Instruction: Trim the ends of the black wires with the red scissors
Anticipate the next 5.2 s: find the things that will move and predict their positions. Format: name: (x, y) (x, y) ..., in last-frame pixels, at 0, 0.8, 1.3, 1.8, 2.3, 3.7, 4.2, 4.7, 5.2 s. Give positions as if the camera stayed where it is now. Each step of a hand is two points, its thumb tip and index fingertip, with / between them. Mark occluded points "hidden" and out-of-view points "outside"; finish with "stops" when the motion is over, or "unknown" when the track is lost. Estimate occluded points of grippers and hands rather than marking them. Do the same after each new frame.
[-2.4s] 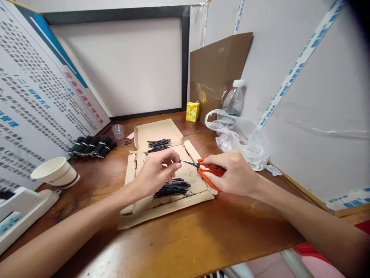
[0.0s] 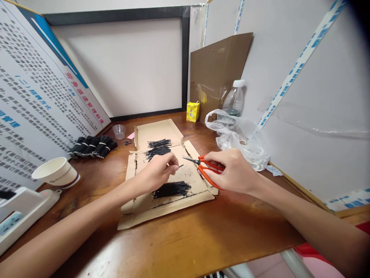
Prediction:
left hand: (175, 167)/(176, 170) (179, 162)/(178, 167) stops

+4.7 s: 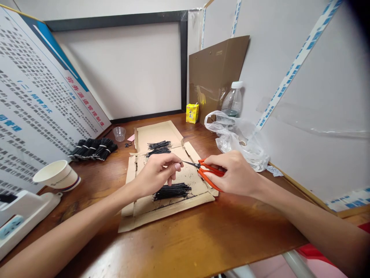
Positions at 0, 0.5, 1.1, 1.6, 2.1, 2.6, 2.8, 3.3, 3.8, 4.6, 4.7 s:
short black wire: hidden hidden hidden hidden hidden (178, 182) (176, 169) (175, 163) stops
left hand: (181, 165)/(182, 171) (180, 165)/(182, 171) (170, 162)/(173, 162) (164, 158)/(166, 162) (177, 175)/(176, 178) (178, 181)/(177, 184) (179, 171)/(179, 172) (182, 165)/(179, 165) (182, 168)/(178, 166) stops

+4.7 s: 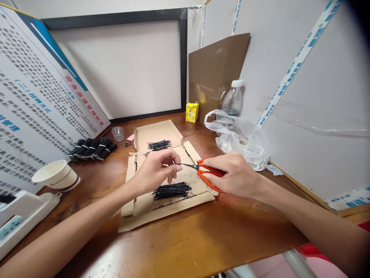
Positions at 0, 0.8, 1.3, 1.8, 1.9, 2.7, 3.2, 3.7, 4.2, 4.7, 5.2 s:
short black wire: (175, 164) (175, 165) (172, 161) (165, 160) (166, 159) (168, 163) (168, 163) hidden hidden hidden hidden
left hand: (182, 168)/(178, 167) (182, 168)/(179, 168) (175, 163)/(176, 165) (165, 158)/(166, 161) (165, 159)/(167, 160) (165, 160)/(170, 164) (163, 161)/(169, 163) (164, 162)/(169, 166) (163, 161)/(166, 165) (165, 164)/(168, 166) (180, 185)/(178, 187)

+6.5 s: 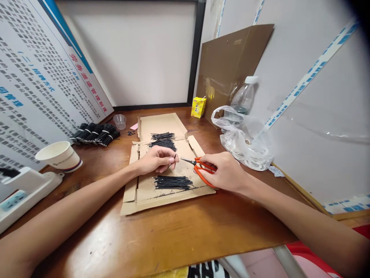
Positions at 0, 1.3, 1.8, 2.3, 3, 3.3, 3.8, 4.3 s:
short black wire: (174, 158) (174, 160) (174, 160) (174, 159) (174, 158) (175, 157) (182, 156) (181, 157)
left hand: (177, 160)/(177, 163) (179, 163)/(177, 166) (179, 162)/(177, 165) (179, 162)/(177, 164) (177, 161)/(176, 163) (181, 159)/(178, 163) (186, 159)/(185, 166) (185, 159)/(186, 165)
right hand: (201, 167)/(198, 167) (196, 170)/(196, 172) (195, 170)/(196, 172) (193, 170)/(197, 173) (192, 170)/(197, 173) (193, 169)/(200, 173) (202, 171)/(206, 170) (203, 171)/(205, 172)

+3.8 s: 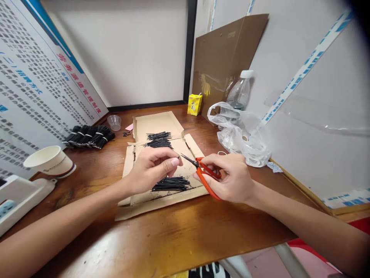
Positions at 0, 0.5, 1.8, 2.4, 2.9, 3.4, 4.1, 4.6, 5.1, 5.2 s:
short black wire: (176, 158) (176, 158) (175, 159) (175, 158) (175, 158) (176, 159) (176, 159) (176, 160) (169, 155) (165, 155)
left hand: (180, 160)/(180, 167) (179, 160)/(181, 167) (179, 161)/(180, 167) (178, 160)/(181, 167) (179, 160)/(181, 168) (178, 161)/(180, 166) (180, 162)/(179, 166) (182, 163)/(179, 166) (174, 157)/(170, 158) (168, 155)/(167, 156)

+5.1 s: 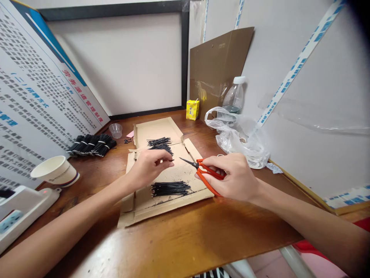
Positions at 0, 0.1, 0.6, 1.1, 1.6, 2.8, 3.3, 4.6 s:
left hand: (174, 162)/(171, 163) (168, 160)/(168, 161) (162, 159)/(164, 162) (161, 158)/(163, 161) (160, 158)/(164, 162) (174, 167)/(176, 170) (177, 164)/(180, 170) (179, 165)/(180, 168)

